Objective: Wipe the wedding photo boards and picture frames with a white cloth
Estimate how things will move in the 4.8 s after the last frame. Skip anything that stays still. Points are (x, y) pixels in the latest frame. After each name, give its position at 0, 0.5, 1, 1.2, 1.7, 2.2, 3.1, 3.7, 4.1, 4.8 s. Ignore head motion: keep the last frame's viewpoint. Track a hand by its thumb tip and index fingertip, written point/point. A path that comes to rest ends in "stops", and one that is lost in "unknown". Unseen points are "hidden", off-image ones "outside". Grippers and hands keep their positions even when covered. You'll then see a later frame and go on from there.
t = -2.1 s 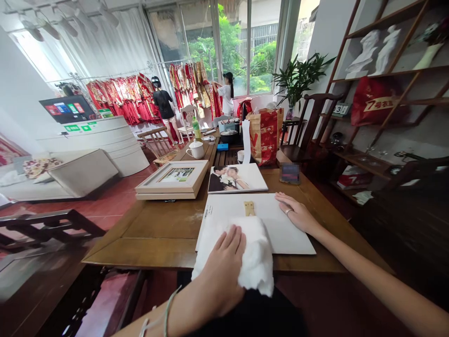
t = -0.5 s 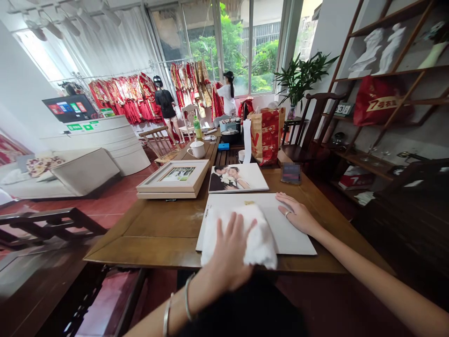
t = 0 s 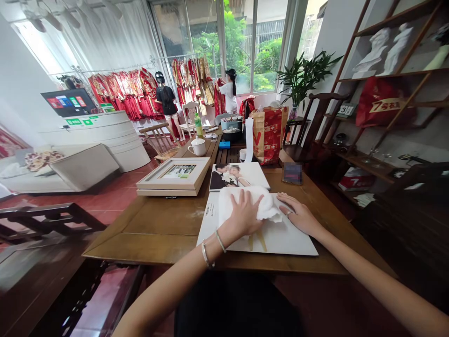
white cloth: (247, 206) (266, 255) (259, 212) (274, 246) (264, 209) (277, 260) (250, 217) (249, 246) (229, 206) (218, 205)
left hand: (262, 221)/(262, 196) (291, 302)/(286, 241) (281, 232)/(276, 203) (300, 280)/(293, 230) (286, 225)/(279, 197) (303, 303)/(298, 248) (259, 233)/(265, 209) (261, 281)/(271, 233) (238, 220)/(243, 199) (224, 219)/(231, 198)

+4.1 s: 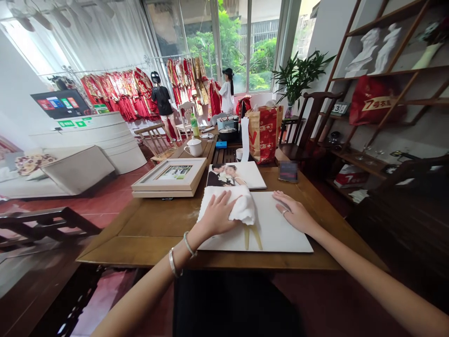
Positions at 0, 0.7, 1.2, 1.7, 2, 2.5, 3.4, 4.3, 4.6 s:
white cloth: (226, 206) (215, 206) (215, 236) (223, 208) (242, 241) (248, 208) (264, 216) (268, 228) (270, 235)
left hand: (235, 219)/(239, 199) (221, 219)/(228, 198) (215, 260)/(235, 225) (232, 221)/(237, 201) (253, 270)/(259, 227) (265, 226)/(264, 202) (284, 240)/(282, 208) (293, 254)/(283, 216) (296, 262)/(286, 221)

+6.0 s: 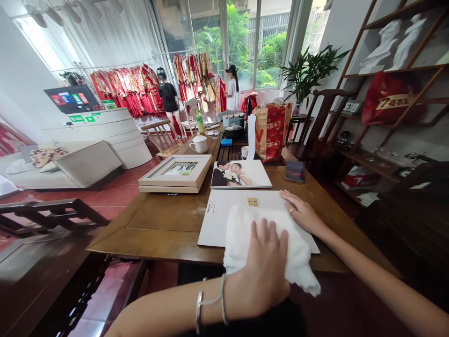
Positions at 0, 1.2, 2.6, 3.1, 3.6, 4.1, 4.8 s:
white cloth: (267, 245) (253, 221) (242, 215) (236, 204) (231, 240) (227, 204) (220, 202)
left hand: (292, 277)/(286, 229) (268, 247)/(268, 209) (254, 236)/(256, 204) (246, 220)/(250, 193) (238, 270)/(247, 226) (236, 223)/(240, 196) (224, 214)/(232, 193)

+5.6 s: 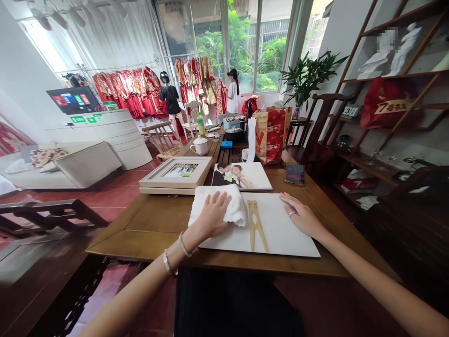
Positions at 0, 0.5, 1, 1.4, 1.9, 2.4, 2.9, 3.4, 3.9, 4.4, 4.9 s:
white cloth: (218, 206) (227, 216) (250, 242) (248, 209) (264, 236) (265, 226) (265, 212) (283, 247) (271, 214) (266, 217) (276, 252)
left hand: (223, 222)/(230, 198) (235, 238)/(242, 209) (261, 273)/(263, 226) (261, 229)/(260, 200) (285, 267)/(281, 225) (286, 255)/(279, 218) (284, 231)/(277, 201) (308, 280)/(302, 232) (292, 235)/(283, 204) (287, 238)/(278, 205) (299, 275)/(293, 235)
right hand: (285, 207)/(276, 197) (285, 206)/(276, 197) (284, 206)/(276, 197) (284, 206)/(275, 198) (284, 206)/(275, 198) (284, 206)/(276, 199) (286, 207)/(278, 193) (293, 194)/(282, 193) (291, 196)/(282, 191) (284, 207)/(276, 197) (284, 205)/(275, 197)

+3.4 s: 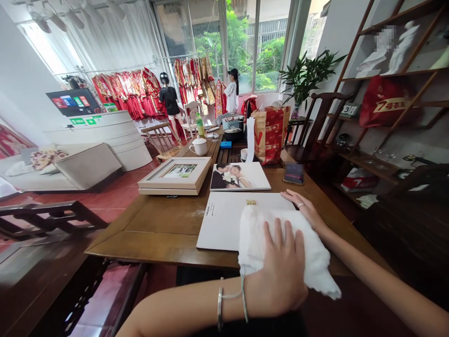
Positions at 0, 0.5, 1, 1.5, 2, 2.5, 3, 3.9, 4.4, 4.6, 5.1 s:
white cloth: (282, 247) (270, 213) (265, 217) (275, 251) (261, 203) (265, 244) (254, 205) (244, 209) (248, 213) (242, 202) (238, 241)
left hand: (307, 280)/(301, 231) (291, 234)/(282, 203) (287, 238)/(277, 205) (298, 275)/(292, 234) (276, 218)/(275, 196) (285, 270)/(281, 233) (269, 221)/(269, 200) (256, 223)/(258, 201) (258, 232)/(261, 204) (253, 216)/(256, 194) (252, 273)/(256, 227)
right hand: (292, 193)/(281, 193) (290, 195)/(281, 191) (283, 206)/(275, 197) (283, 205)/(274, 197) (287, 209)/(276, 194) (283, 205)/(277, 192) stops

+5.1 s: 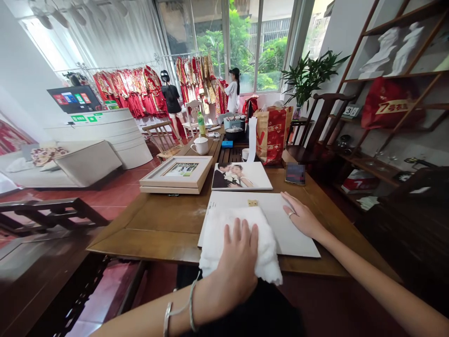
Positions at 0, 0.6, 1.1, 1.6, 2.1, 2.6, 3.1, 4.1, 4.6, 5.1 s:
white cloth: (239, 241) (226, 227) (224, 204) (220, 226) (213, 212) (209, 209) (212, 228) (227, 208) (243, 231) (241, 210)
left hand: (253, 272)/(257, 227) (232, 251)/(241, 215) (229, 220)/(238, 196) (221, 249)/(237, 217) (214, 233)/(227, 205) (211, 224)/(222, 200) (207, 255)/(229, 219) (234, 228)/(241, 200) (247, 260)/(258, 220) (254, 224)/(255, 202)

